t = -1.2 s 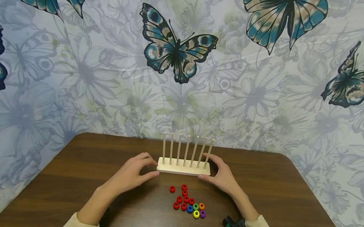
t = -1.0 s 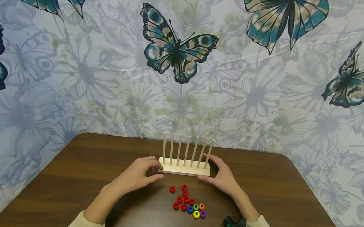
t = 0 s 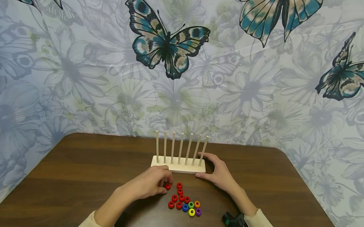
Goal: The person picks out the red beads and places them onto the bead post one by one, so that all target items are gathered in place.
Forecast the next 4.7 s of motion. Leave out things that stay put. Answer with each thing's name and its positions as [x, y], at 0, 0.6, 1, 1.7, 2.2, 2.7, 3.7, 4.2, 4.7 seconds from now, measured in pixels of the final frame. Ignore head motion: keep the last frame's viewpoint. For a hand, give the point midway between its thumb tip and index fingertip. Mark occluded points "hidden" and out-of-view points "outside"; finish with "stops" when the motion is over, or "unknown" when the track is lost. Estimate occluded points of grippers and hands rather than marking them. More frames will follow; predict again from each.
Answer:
red bead: [168, 187] [168, 181] [173, 164] [183, 130] [182, 131] [178, 162] stops
left hand: [164, 188] [164, 181] [170, 165] [182, 132] [181, 133] [181, 132] [182, 164] [175, 185] [175, 187]

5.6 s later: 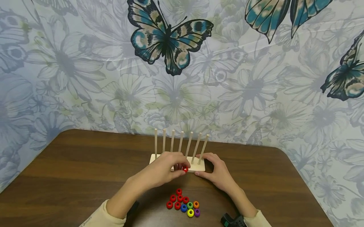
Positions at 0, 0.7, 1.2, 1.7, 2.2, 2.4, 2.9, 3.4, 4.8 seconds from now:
red bead: [185, 170] [182, 130] [182, 133] [178, 159] stops
red bead: [179, 192] [179, 192] [179, 192] [179, 192] [179, 192] [179, 192] [179, 192] [179, 192] [183, 156]
left hand: [182, 172] [182, 131] [181, 131] [184, 136] [190, 156] [182, 161] [176, 183] [177, 191] [181, 159]

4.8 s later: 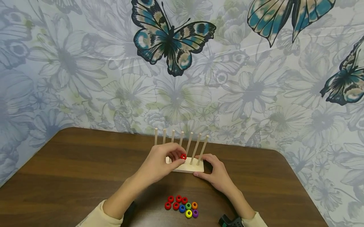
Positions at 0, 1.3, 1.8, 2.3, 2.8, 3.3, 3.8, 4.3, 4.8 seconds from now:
left hand: [181, 159] [180, 129] [177, 137] [169, 149] [161, 168] [167, 186] [168, 201] [165, 199] [164, 199]

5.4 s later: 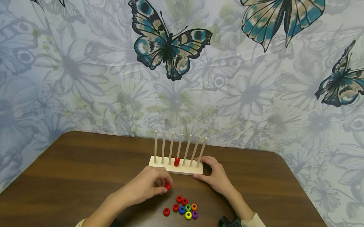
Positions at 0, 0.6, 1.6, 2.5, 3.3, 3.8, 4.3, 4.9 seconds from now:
red bead: [168, 187] [173, 160] [182, 133] [178, 157] stops
left hand: [165, 188] [172, 161] [180, 134] [182, 135] [178, 163] [164, 187] [166, 210] [163, 212]

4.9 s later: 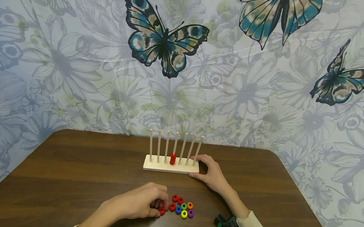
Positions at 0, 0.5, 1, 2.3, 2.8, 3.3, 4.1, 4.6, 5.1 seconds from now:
red bead: [162, 211] [167, 195] [170, 167] [174, 153] stops
left hand: [158, 213] [165, 197] [168, 169] [175, 131] [177, 137] [179, 161] [172, 189] [175, 198] [174, 199]

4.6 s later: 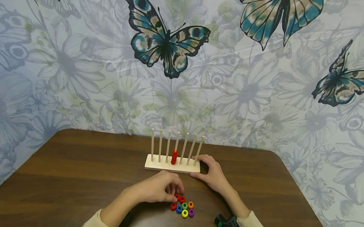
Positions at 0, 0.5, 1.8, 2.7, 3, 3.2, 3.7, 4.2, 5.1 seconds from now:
red bead: [177, 197] [178, 197] [178, 194] [179, 178] [181, 159] [184, 145] [181, 129] [179, 131] hidden
left hand: [176, 197] [175, 198] [175, 195] [176, 180] [179, 161] [182, 147] [179, 131] [177, 132] [181, 141]

